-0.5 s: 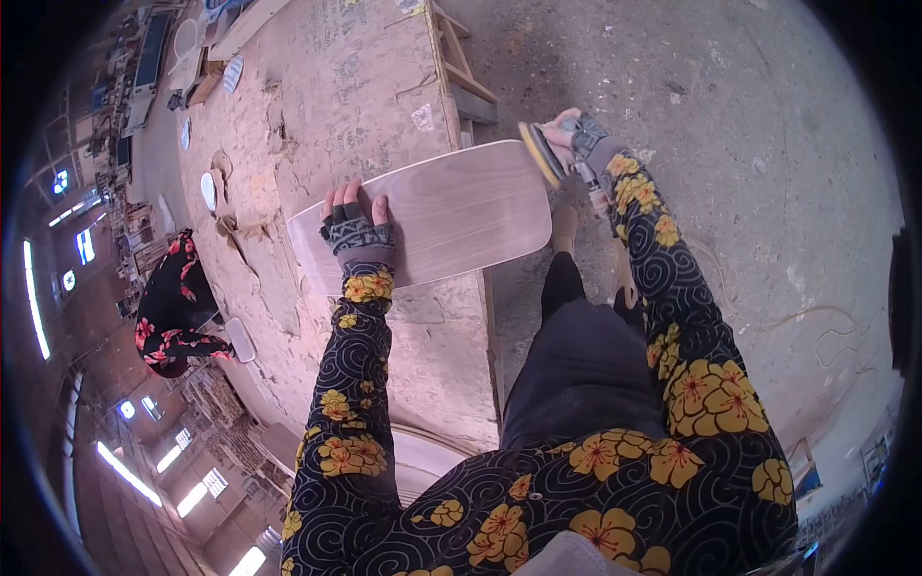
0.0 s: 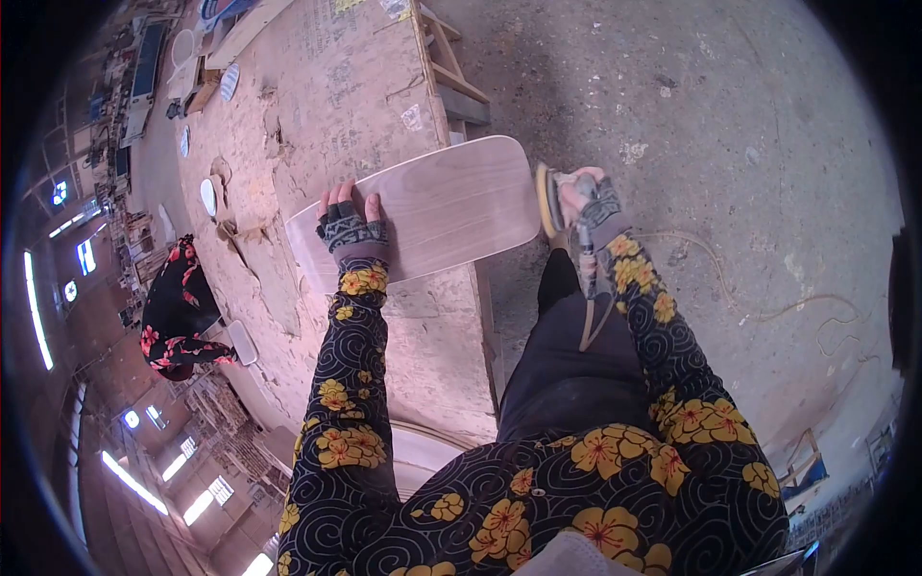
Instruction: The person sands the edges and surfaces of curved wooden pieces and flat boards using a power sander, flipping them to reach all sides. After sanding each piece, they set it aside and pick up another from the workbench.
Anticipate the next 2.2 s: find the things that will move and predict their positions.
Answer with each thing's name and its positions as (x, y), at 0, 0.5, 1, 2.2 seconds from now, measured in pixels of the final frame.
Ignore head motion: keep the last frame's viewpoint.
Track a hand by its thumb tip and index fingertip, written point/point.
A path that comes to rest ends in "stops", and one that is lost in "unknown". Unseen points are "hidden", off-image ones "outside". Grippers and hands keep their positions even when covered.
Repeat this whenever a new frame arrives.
curved wooden board: (418, 215) (420, 214) (413, 212) (369, 299)
power sander with yellow pad: (563, 199) (568, 217) (571, 228) (342, 178)
left hand: (374, 197)/(351, 181) (373, 197)/(352, 181) (382, 181)/(352, 181) (340, 320)/(353, 329)
right hand: (561, 184)/(571, 173) (568, 205)/(580, 197) (576, 219)/(589, 212) (327, 194)/(330, 166)

